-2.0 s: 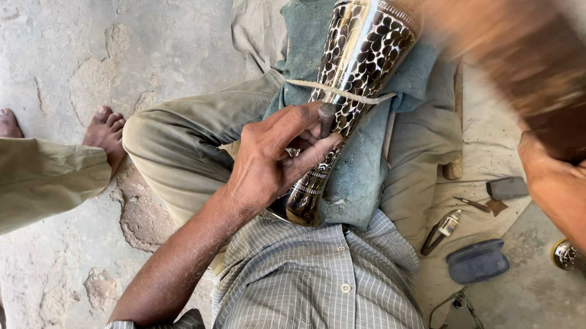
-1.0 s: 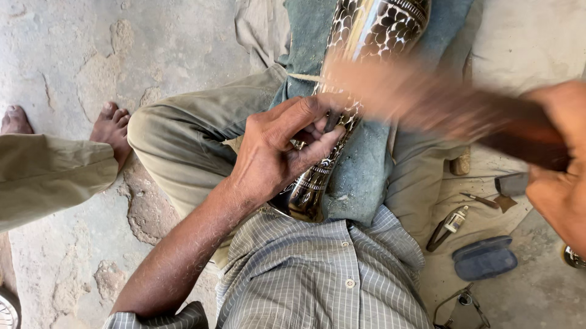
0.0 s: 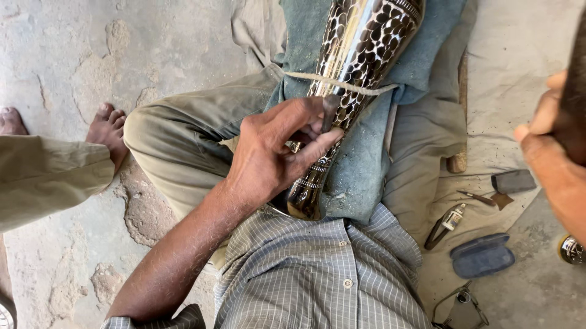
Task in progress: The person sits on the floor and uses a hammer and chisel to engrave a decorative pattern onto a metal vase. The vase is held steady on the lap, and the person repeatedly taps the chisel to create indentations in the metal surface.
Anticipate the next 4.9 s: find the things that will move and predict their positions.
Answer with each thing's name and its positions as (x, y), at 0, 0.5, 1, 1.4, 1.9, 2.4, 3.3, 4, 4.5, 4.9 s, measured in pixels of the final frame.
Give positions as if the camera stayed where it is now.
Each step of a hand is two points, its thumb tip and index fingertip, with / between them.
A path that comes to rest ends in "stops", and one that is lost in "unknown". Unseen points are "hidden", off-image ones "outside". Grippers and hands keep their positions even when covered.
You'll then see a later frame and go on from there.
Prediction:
wooden mallet stick: (576, 91) (439, 99) (278, 256) (359, 171) (433, 96) outside (532, 21) (551, 35) (573, 108) outside
small metal chisel: (329, 113) (329, 124) (265, 115) (285, 104) (313, 105) (320, 104) (327, 104) (331, 106) (333, 109) (327, 93)
engraved black metal vase: (346, 95) (346, 95) (339, 93) (336, 87) stops
left hand: (336, 137)/(325, 116) (333, 142)/(324, 118) (275, 118)/(268, 104) (306, 133)/(292, 117) (324, 137)/(313, 98) (326, 135)/(316, 93) (331, 140)/(326, 92) (330, 140)/(329, 97) (328, 141)/(332, 96) (334, 127)/(331, 94)
right hand: (536, 132)/(543, 104) (518, 143)/(518, 117) (309, 225)/(314, 211) (361, 220)/(375, 203) (515, 133)/(532, 114) (509, 143)/(524, 127) (508, 146)/(528, 135) (524, 141)/(546, 132) (519, 145)/(543, 140) (511, 155)/(536, 152)

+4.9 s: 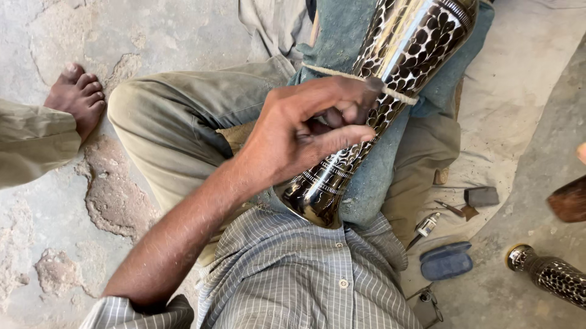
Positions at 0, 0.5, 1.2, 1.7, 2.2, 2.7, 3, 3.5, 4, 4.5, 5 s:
wooden mallet stick: (570, 199) (576, 182) (563, 206) (556, 167) (575, 99) (531, 131) (449, 207) (445, 238) (447, 238) (417, 221) (424, 226)
small metal chisel: (366, 102) (397, 120) (396, 134) (325, 100) (342, 97) (391, 127) (397, 170) (393, 190) (395, 191) (391, 187) (395, 184)
left hand: (367, 138)/(370, 104) (378, 154)/(410, 117) (375, 159)/(404, 123) (341, 125)/(323, 94) (351, 125)/(340, 90) (387, 154)/(391, 130) (374, 182)/(416, 158) (374, 190)/(414, 187) (383, 192)/(418, 189) (379, 184)/(413, 180) (373, 189)/(419, 178)
right hand: (503, 180)/(524, 179) (501, 221)/(515, 200) (519, 195)/(525, 202) (519, 115)/(537, 108) (514, 88)/(538, 68) (467, 166)/(493, 142) (396, 231)/(413, 214) (392, 247)/(407, 246) (398, 241)/(411, 240) (394, 242)/(408, 242) (403, 241)/(413, 241)

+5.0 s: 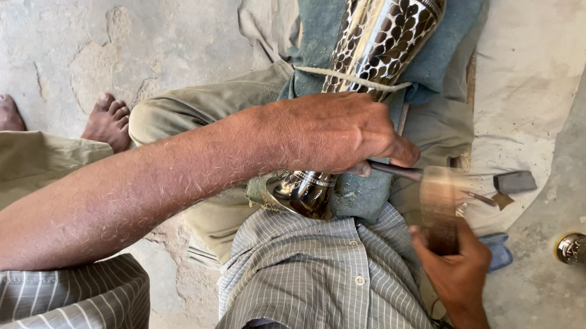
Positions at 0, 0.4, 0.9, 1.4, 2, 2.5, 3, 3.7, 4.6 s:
wooden mallet stick: (441, 212) (512, 233) (518, 230) (515, 222) (509, 262) (419, 210) (301, 251) (551, 228) (488, 89)
small metal chisel: (392, 169) (393, 166) (394, 164) (389, 165) (391, 176) (383, 171) (272, 111) (340, 112) (354, 120)
engraved black metal vase: (359, 86) (359, 86) (359, 86) (359, 86) (359, 86) (359, 86) (350, 95) (347, 87) (347, 87)
left hand: (369, 177)/(416, 161) (369, 174)/(423, 154) (369, 176)/(423, 150) (366, 181)/(416, 153) (372, 175)/(408, 166) (380, 164)/(424, 161) (284, 121)/(278, 102) (345, 144)/(338, 109) (356, 150)/(351, 115)
right hand: (420, 229)/(430, 229) (427, 227)/(438, 229) (436, 226)/(449, 225) (440, 226)/(454, 226) (451, 235)/(474, 236) (390, 229)/(405, 225) (327, 230)/(327, 211) (511, 194)/(531, 154) (537, 178)/(559, 148)

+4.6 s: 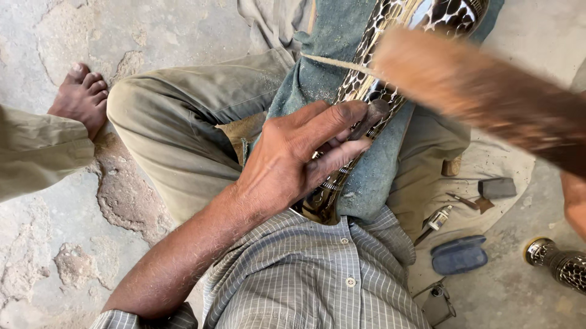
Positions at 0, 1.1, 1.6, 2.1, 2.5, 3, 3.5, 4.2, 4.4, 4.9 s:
wooden mallet stick: (490, 99) hidden hidden hidden (574, 197) (570, 206) (566, 216) (567, 219) outside outside
small metal chisel: (368, 120) (377, 123) (380, 125) (384, 126) (330, 106) (352, 106) (403, 93) (415, 101) (416, 102) (404, 77)
left hand: (366, 152)/(365, 114) (367, 155)/(374, 112) (367, 156)/(381, 112) (367, 158)/(379, 116) (350, 136)/(326, 118) (356, 142)/(347, 104) (384, 127)/(399, 79) (399, 131)/(422, 86) (398, 134)/(420, 88) (391, 118)/(411, 75)

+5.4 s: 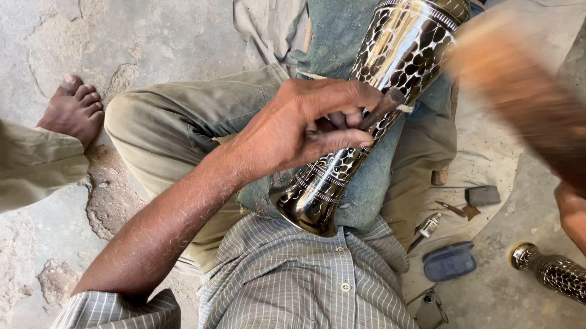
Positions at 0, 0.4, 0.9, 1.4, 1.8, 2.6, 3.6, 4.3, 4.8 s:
wooden mallet stick: (531, 105) (575, 74) (570, 205) (559, 205) (555, 197) (546, 182) (500, 157) (561, 131) (512, 162)
small metal chisel: (380, 111) (382, 107) (384, 106) (382, 106) (382, 105) (377, 104) (392, 127) (396, 126) (393, 133)
left hand: (369, 141)/(384, 97) (371, 143)/(383, 98) (372, 144)/(386, 95) (370, 141)/(386, 91) (369, 139)/(381, 92) (368, 139)/(378, 96) (372, 155)/(398, 115) (379, 154)/(406, 116) (377, 154)/(402, 120)
right hand: (544, 181)/(553, 188) (543, 168)/(553, 173) (536, 163)/(548, 166) (532, 163)/(546, 163) (532, 162)/(546, 160) (520, 170)/(538, 163) (498, 198)/(520, 183) (572, 204)/(526, 189) (489, 227)/(493, 211)

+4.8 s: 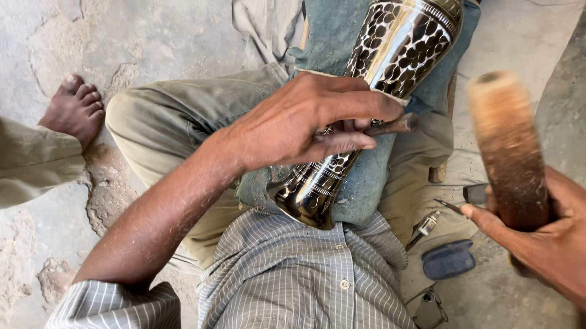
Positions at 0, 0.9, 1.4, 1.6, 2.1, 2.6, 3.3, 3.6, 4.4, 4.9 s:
wooden mallet stick: (510, 160) (472, 202) (458, 229) (447, 228) (461, 236) (495, 268) (501, 276) (501, 285) (505, 274) (493, 268)
small metal chisel: (389, 127) (389, 166) (390, 183) (394, 176) (394, 180) (394, 185) (394, 190) (394, 191) (394, 193) (393, 184)
left hand: (374, 148)/(398, 114) (369, 183)/(412, 154) (371, 183)/(415, 166) (369, 182)/(408, 162) (366, 189)/(416, 169) (363, 193)/(408, 178) (366, 196)/(418, 186) (361, 193)/(411, 188) (364, 198)/(420, 192) (366, 193)/(423, 173)
right hand: (489, 224)/(492, 209) (414, 248)/(431, 232) (408, 262)/(422, 253) (411, 262)/(427, 252) (410, 260)/(428, 250) (415, 257)/(430, 253) (418, 255)/(430, 258) (418, 258)/(435, 255) (412, 253)/(429, 257) (423, 247)/(435, 248)

